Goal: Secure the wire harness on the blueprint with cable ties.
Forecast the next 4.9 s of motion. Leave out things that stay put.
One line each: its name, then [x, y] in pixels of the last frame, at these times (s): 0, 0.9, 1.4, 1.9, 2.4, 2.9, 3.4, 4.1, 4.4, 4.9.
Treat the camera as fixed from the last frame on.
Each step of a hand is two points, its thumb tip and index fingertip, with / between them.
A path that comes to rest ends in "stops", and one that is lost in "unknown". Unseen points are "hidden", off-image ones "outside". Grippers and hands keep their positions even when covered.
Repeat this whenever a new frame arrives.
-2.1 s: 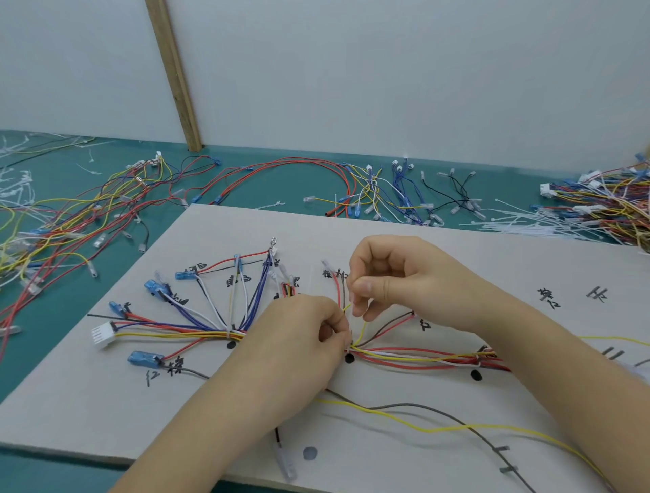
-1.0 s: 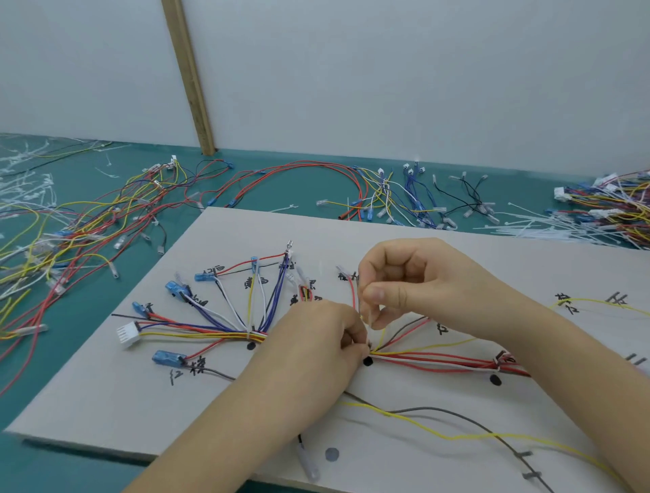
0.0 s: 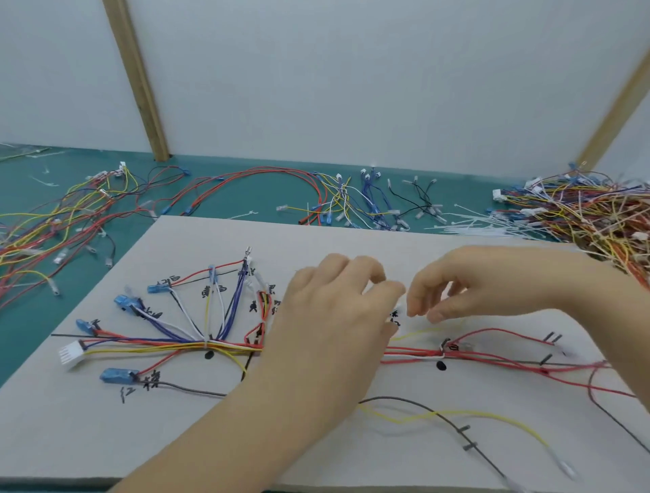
white cable tie: hidden hidden hidden hidden hidden [445, 181] [422, 291] [426, 299] stops
multicolored wire harness: [254, 348] [303, 350] [307, 351] [309, 358] [308, 354] [308, 353] [308, 354] [306, 353] [304, 351] [313, 353]
left hand: [391, 323]/[390, 304] [374, 380]/[391, 389] [414, 332]/[429, 330] [412, 445]/[417, 415] [417, 388]/[422, 371] [400, 338]/[423, 339] [400, 332]/[418, 326] [408, 329]/[426, 324] [415, 328]/[434, 330] [416, 356]/[417, 379]
right hand: [418, 322]/[406, 323] [441, 358]/[453, 343] [470, 209]/[454, 214] [476, 224]/[466, 225] [471, 217]/[462, 220] [436, 175]/[419, 148] [411, 304]/[412, 297] [418, 335]/[419, 323] [415, 339]/[415, 325] [413, 311]/[424, 319]

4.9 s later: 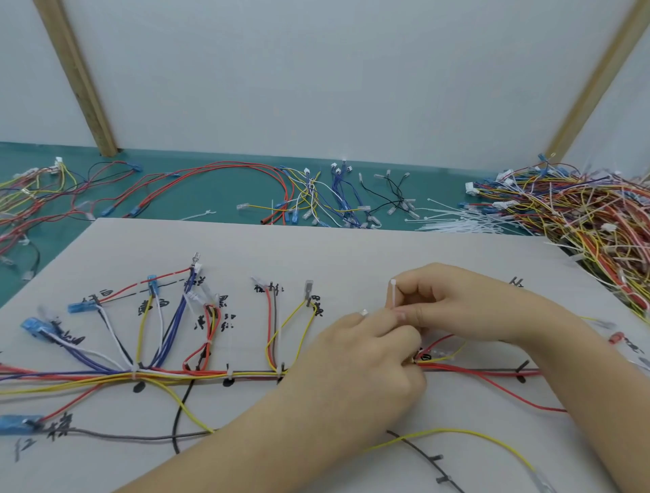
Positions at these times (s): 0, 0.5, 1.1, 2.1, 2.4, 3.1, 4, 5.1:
white cable tie: [394, 303] [388, 309] hidden [399, 338] [398, 339] [396, 339] [396, 345] [409, 333]
left hand: [384, 373]/[387, 397] [400, 372]/[396, 398] [426, 368]/[418, 380] [401, 335]/[410, 339] [399, 333]/[410, 342] [397, 330]/[408, 343] [401, 326]/[401, 332] [417, 350]/[411, 369]
right hand: [382, 319]/[393, 329] [385, 330]/[375, 324] [394, 336]/[383, 340] [389, 337]/[384, 345] [389, 337]/[384, 344] [388, 336]/[385, 345] [393, 331]/[399, 331] [397, 288]/[405, 301]

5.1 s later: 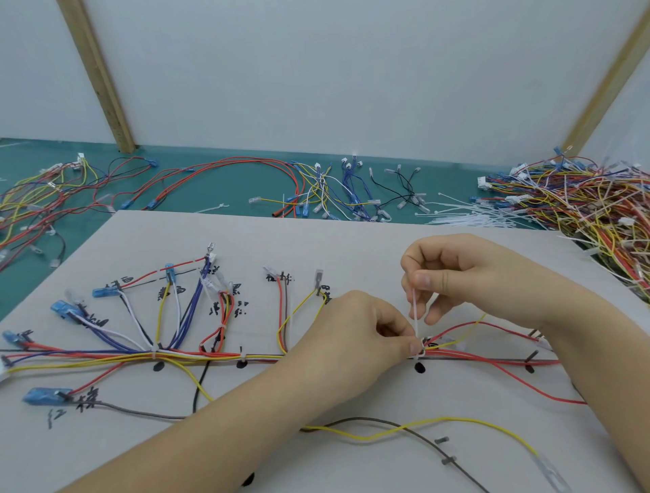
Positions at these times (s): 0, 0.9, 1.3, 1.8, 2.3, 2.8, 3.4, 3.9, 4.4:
left hand: [425, 338]/[419, 355] [425, 334]/[425, 339] [423, 333]/[420, 341] [417, 335]/[418, 343] [419, 331]/[419, 336] [399, 270]/[411, 233] [385, 277]/[411, 253] [384, 282]/[416, 269] [392, 288]/[430, 288]
right hand: [405, 278]/[413, 290] [425, 323]/[416, 326] [409, 313]/[410, 325] [398, 298]/[397, 311] [393, 297]/[391, 308] [457, 202]/[445, 209] [455, 204]/[444, 205] [455, 205]/[445, 207] [455, 175]/[451, 175]

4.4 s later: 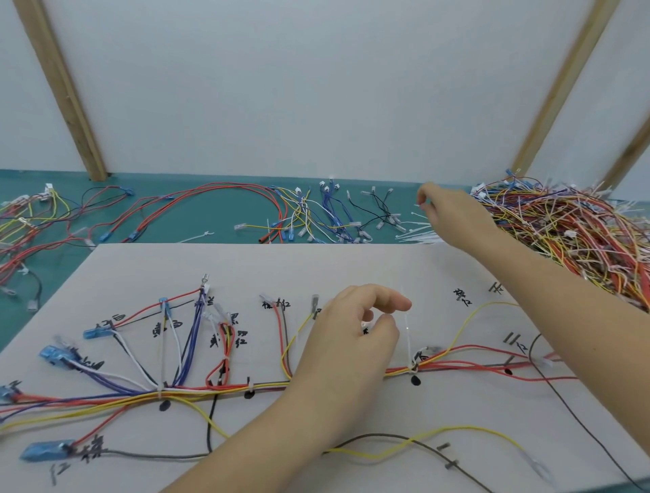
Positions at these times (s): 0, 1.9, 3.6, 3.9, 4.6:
white cable tie: [431, 204] [483, 442] hidden hidden hidden
right hand: [427, 199]/[423, 199] [450, 466]/[446, 449] unknown

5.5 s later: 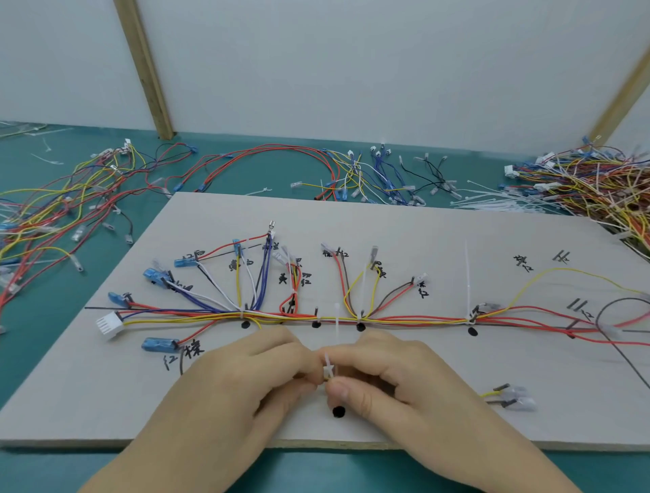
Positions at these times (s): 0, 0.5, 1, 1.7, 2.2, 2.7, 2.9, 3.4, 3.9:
white cable tie: [331, 364] [338, 361] [343, 357] [349, 391] [334, 395] [332, 366] [332, 360] [337, 365] [341, 368]
multicolored wire harness: [351, 320] [340, 321] [333, 319] [309, 318] [315, 319] [320, 319] [323, 320] stops
left hand: [310, 380]/[325, 381] [357, 386]/[348, 371] [350, 383]/[346, 364] [343, 404]/[351, 399] unknown
right hand: [320, 385]/[290, 357] [340, 357]/[339, 359] [348, 338]/[332, 340] [315, 336]/[283, 314] [311, 332]/[283, 326] [316, 346]/[316, 346] [328, 346]/[324, 348] [335, 344]/[327, 333] [331, 344]/[325, 336]

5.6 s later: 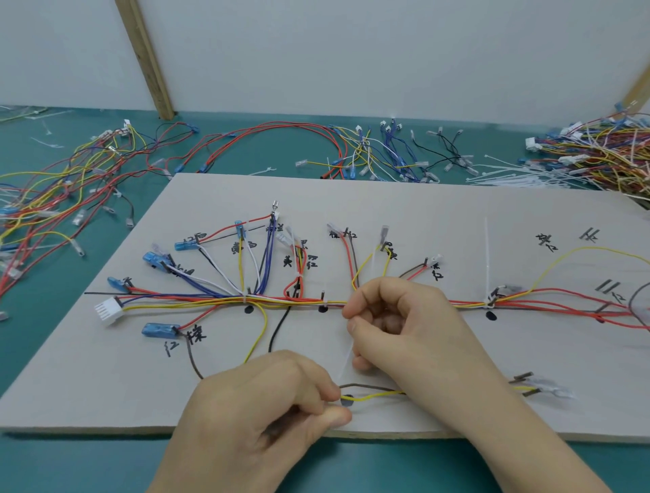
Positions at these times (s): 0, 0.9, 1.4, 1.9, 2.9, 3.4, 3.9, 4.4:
white cable tie: [346, 361] [331, 340] [337, 344] [339, 342] [348, 353] [348, 354] [349, 357] [355, 356]
left hand: [361, 396]/[327, 404] [350, 385]/[338, 331] [353, 383]/[344, 337] [350, 370]/[347, 340] [352, 371]/[346, 336] [350, 371]/[344, 332] [350, 370]/[344, 331] [363, 372]/[349, 330]
right hand: [347, 322]/[340, 329] [346, 333]/[317, 325] [331, 334]/[339, 344] [332, 341]/[333, 335] [338, 340]/[334, 342] [338, 337]/[334, 340] [337, 337]/[332, 338] [347, 335]/[331, 327]

